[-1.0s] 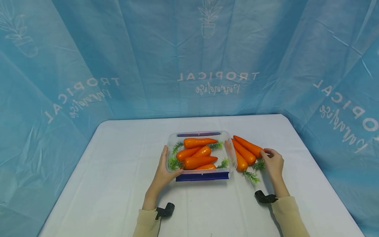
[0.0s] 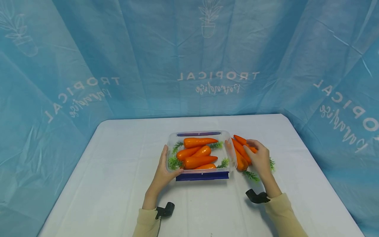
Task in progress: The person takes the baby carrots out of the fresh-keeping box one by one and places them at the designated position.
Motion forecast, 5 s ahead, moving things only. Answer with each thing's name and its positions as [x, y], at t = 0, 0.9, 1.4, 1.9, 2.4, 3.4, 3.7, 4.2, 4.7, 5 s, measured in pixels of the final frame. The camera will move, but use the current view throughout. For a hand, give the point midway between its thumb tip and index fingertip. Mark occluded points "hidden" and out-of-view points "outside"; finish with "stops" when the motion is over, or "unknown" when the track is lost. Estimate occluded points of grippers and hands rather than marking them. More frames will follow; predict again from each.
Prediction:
right hand: [241, 143] [210, 146] [199, 151] [196, 156] [195, 160] stops

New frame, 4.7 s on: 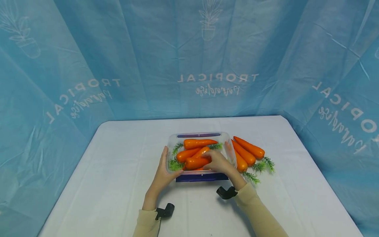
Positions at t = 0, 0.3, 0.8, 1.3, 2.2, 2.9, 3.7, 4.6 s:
orange toy carrot with green leaves: [198, 163] [198, 163] [198, 159] [201, 151] [218, 140] [245, 137] [254, 138] [252, 139]
right hand: [197, 161] [198, 162] [197, 158] [200, 152] [217, 144] [244, 141] [254, 141] [252, 141]

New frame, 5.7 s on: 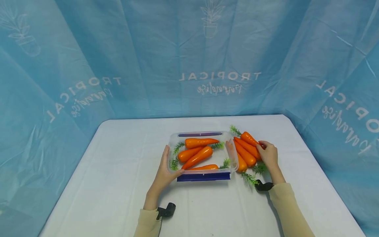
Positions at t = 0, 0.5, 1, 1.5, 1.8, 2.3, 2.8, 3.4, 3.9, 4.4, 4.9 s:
right hand: [253, 142] [253, 139] [239, 138] [214, 147] [204, 155] [203, 160] [205, 163] [205, 165] [205, 166] [206, 167] [204, 165]

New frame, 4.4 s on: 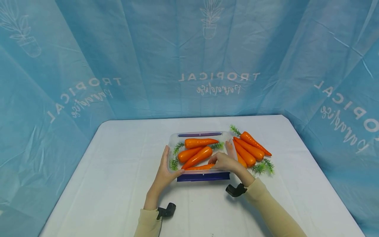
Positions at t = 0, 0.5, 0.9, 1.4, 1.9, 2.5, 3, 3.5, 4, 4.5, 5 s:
orange toy carrot with green leaves: [203, 167] [201, 165] [201, 161] [202, 152] [210, 141] [225, 136] [234, 136] [240, 137] [243, 140] [243, 145] [243, 149]
right hand: [206, 167] [203, 165] [203, 159] [205, 151] [214, 143] [229, 139] [236, 140] [241, 141] [244, 144] [242, 148] [241, 151]

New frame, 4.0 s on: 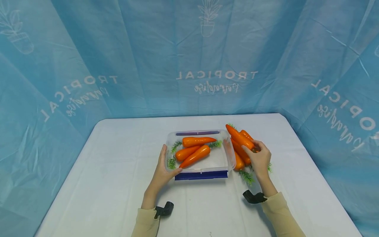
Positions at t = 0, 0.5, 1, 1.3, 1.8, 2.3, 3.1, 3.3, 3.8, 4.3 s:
orange toy carrot with green leaves: [241, 139] [241, 144] [240, 148] [239, 148] [237, 147] stops
right hand: [242, 142] [240, 147] [239, 150] [237, 151] [239, 149] [235, 143] [217, 138] [213, 139] [205, 141] [199, 146]

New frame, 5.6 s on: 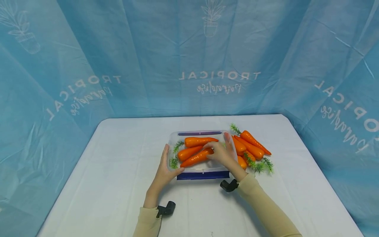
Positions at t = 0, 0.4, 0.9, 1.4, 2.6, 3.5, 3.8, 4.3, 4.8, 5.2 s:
orange toy carrot with green leaves: [198, 157] [199, 160] [198, 161] [198, 158] [229, 137] [247, 137] [250, 139] [250, 141] [249, 143] [248, 144]
right hand: [200, 152] [200, 157] [200, 160] [198, 157] [231, 139] [248, 140] [249, 142] [250, 144] [249, 146] [248, 147]

